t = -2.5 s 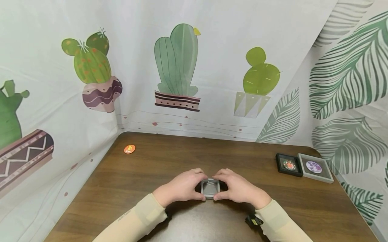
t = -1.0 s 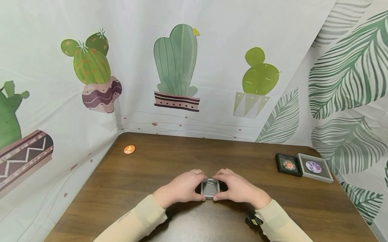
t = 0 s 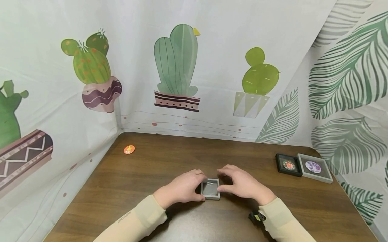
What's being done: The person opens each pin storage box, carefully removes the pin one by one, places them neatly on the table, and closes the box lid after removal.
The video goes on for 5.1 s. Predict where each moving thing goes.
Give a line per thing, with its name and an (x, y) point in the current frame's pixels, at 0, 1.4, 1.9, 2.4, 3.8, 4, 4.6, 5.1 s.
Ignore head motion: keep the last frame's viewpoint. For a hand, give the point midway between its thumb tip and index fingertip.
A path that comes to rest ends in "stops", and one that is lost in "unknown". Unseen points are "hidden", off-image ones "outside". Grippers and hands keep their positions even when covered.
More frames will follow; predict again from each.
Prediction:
small gray pin box: (210, 189) (210, 189) (210, 189) (210, 189) (210, 189) (211, 189) (202, 178) (184, 163)
left hand: (202, 189) (201, 189) (201, 189) (201, 188) (201, 189) (200, 189) (193, 175) (176, 161)
right hand: (213, 178) (279, 155) (281, 160) (280, 160) stops

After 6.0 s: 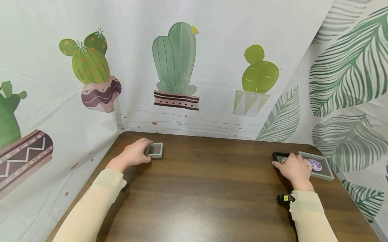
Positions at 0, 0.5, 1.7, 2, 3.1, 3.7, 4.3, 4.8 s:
small gray pin box: (155, 150) (147, 149) (144, 149) stops
black pin box: (284, 161) (284, 162) (284, 161) (285, 161) (240, 162) (211, 180) (208, 189) (208, 190)
left hand: (148, 149) (140, 148) (136, 148) stops
right hand: (278, 160) (278, 159) (278, 160) (278, 160) (235, 158) (205, 176) (201, 183) (201, 186)

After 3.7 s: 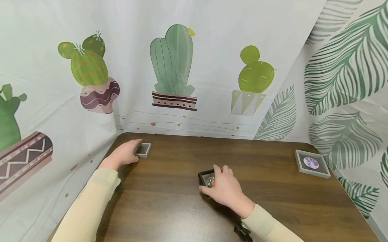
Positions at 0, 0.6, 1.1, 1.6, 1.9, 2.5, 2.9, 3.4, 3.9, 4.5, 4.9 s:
black pin box: (210, 179) (206, 188) (206, 189) (206, 191) (206, 192) (207, 193) stops
left hand: (135, 148) (136, 148) (136, 148) (136, 146) (148, 145) (174, 158) (187, 170) (196, 184) (198, 193) stops
right hand: (204, 175) (200, 182) (199, 185) (198, 191) (199, 186) (202, 185) (206, 192) stops

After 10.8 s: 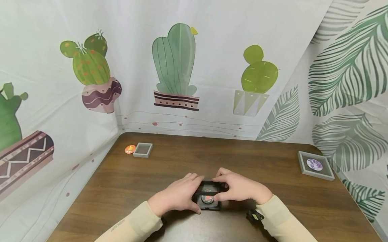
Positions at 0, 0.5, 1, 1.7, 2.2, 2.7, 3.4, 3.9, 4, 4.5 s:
black pin box: (210, 196) (209, 195) (209, 195) (210, 193) (210, 192) (210, 190) (209, 190) (209, 188) stops
left hand: (199, 193) (199, 188) (199, 186) (200, 186) (200, 187) (200, 186) (199, 186) (199, 184) stops
right hand: (208, 189) (210, 187) (212, 184) (213, 177) (214, 174) (214, 174) (207, 172) (207, 176) (207, 177) (207, 179)

